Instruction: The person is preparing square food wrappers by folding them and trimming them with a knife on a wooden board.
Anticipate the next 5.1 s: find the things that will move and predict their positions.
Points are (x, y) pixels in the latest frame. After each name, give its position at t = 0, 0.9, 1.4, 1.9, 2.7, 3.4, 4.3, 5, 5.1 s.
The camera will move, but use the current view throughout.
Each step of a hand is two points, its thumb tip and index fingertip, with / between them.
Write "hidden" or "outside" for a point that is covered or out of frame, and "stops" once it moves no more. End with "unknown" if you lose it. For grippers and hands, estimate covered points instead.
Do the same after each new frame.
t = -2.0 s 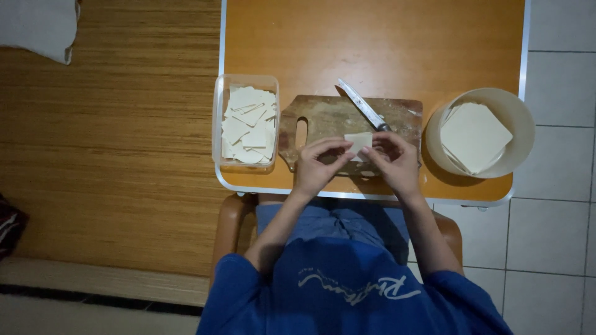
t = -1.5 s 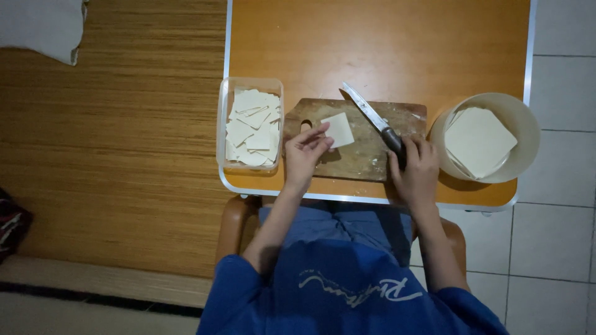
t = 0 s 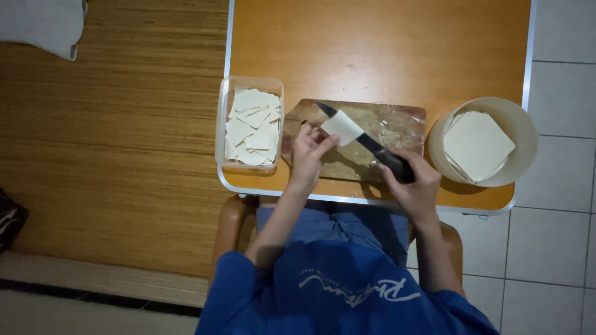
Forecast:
black-handled knife: (367, 142) (375, 145) (378, 147) stops
small folded wrapper piece: (342, 128) (347, 134) (340, 132) (337, 132) (345, 139) (357, 147) (357, 147) (340, 139) (353, 145)
left hand: (338, 137)/(324, 125) (346, 143)/(327, 131) (342, 143)/(321, 134) (339, 142)/(319, 132) (349, 149)/(328, 136) (357, 158)/(337, 145) (355, 159)/(334, 147) (345, 147)/(323, 136) (353, 157)/(330, 144)
right hand: (380, 163)/(390, 151) (391, 164)/(405, 152) (400, 163)/(411, 154) (401, 166)/(414, 156) (402, 166)/(412, 156) (398, 164)/(408, 155) (398, 164)/(408, 156) (406, 165)/(417, 158) (400, 163)/(410, 155)

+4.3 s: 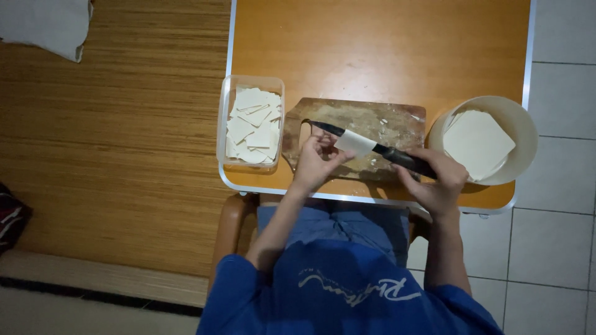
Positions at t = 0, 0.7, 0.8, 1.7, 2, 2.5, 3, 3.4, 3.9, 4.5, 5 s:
black-handled knife: (374, 147) (381, 147) (377, 146) (377, 147) (385, 147) (385, 147) (386, 146) (392, 127) (367, 130) (371, 123) (377, 122)
small folded wrapper piece: (355, 143) (338, 135) (351, 141) (355, 144) (342, 136) (348, 141) (350, 142) (335, 138) (262, 124) hidden hidden
left hand: (354, 155)/(333, 143) (343, 143)/(322, 132) (351, 153)/(328, 140) (355, 154)/(338, 142) (339, 146)/(320, 137) (342, 148)/(327, 136) (343, 148)/(327, 138) (329, 147)/(320, 130) (263, 135)/(246, 118) (263, 115)/(244, 105) (263, 116)/(243, 108)
right hand: (396, 160)/(405, 151) (404, 161)/(414, 153) (398, 158)/(408, 150) (398, 160)/(410, 151) (408, 160)/(418, 153) (407, 161)/(417, 153) (407, 159)/(418, 152) (404, 148)/(421, 141) (383, 148)/(397, 141) (386, 144)/(398, 140) (391, 145)/(400, 140)

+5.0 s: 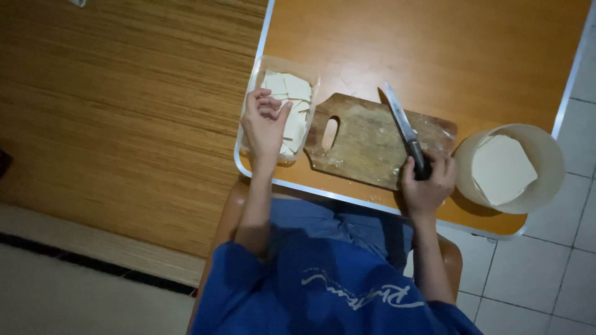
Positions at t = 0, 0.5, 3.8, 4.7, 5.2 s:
black-handled knife: (407, 132) (430, 137) (416, 134) stops
left hand: (290, 106)/(270, 94) (322, 121)/(307, 106) (394, 190)/(402, 183) (433, 213)/(444, 210) (419, 186)/(430, 177)
right hand: (413, 157)/(424, 153) (426, 168)/(439, 161) unknown

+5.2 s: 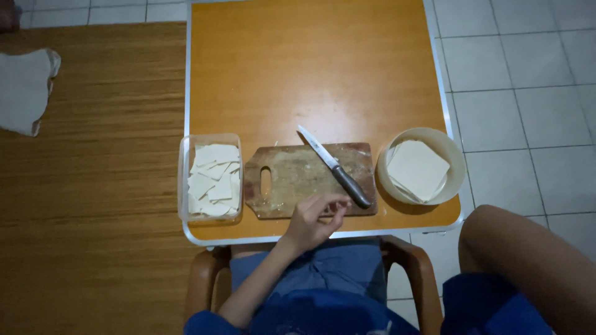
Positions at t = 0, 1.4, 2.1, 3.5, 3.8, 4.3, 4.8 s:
large square wrapper sheet: (418, 169) (418, 169) (418, 169) (400, 157) (322, 173) (292, 175) (285, 180)
left hand: (347, 210)/(350, 200) (360, 204)/(365, 196) (361, 203)/(364, 197) (346, 190)/(349, 170) (313, 174)/(314, 176) (290, 179)/(299, 170) (288, 181)/(292, 167)

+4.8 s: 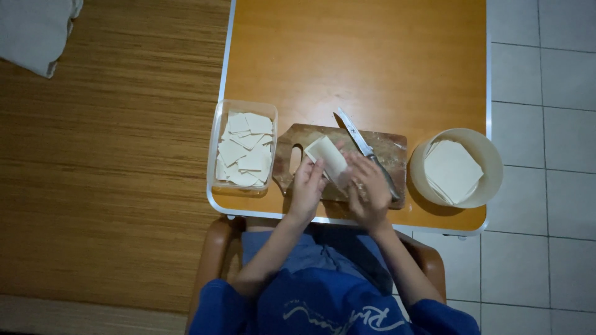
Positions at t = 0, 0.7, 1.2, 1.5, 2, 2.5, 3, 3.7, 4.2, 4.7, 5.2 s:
large square wrapper sheet: (328, 159) (324, 164) (327, 169) (328, 168) (331, 171) (334, 176) (324, 165) (325, 160) (324, 158) (327, 159) (329, 162)
left hand: (321, 162)/(326, 148) (316, 165)/(317, 150) (317, 166)/(328, 162) (322, 165)/(330, 174) (321, 162)/(329, 178) (323, 165)/(331, 180) (309, 161)/(320, 155) (311, 149)/(324, 144) (312, 146)/(319, 140) (315, 151)/(322, 157) (322, 156)/(320, 157)
right hand: (348, 178)/(346, 169) (333, 178)/(337, 165) (342, 171)/(340, 163) (342, 171)/(340, 165) (347, 166)/(347, 157) (344, 163)/(344, 159) (327, 185)/(332, 170) (326, 179)/(331, 166) (320, 178)/(328, 169) (322, 177)/(331, 169) (324, 184)/(339, 157)

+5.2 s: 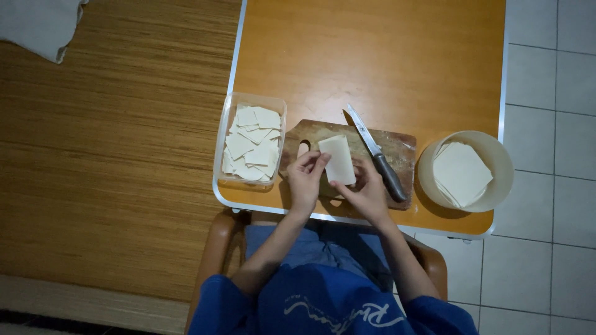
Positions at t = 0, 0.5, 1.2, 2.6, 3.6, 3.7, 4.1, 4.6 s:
large square wrapper sheet: (338, 160) (341, 161) (340, 162) (343, 172) (338, 161) (341, 161) stops
left hand: (331, 154)/(329, 155) (333, 156)/(333, 153) (335, 160)/(334, 160) (336, 167)/(329, 156) (331, 161)/(327, 155) (333, 164)/(330, 156) (334, 169)/(329, 155) (338, 167)/(331, 154)
right hand: (331, 182)/(348, 155) (338, 187)/(339, 163) (335, 192)/(345, 157) (353, 162)/(358, 143) (335, 186)/(338, 167) (336, 184)/(340, 166) (338, 183)/(341, 165) (331, 180)/(336, 165)

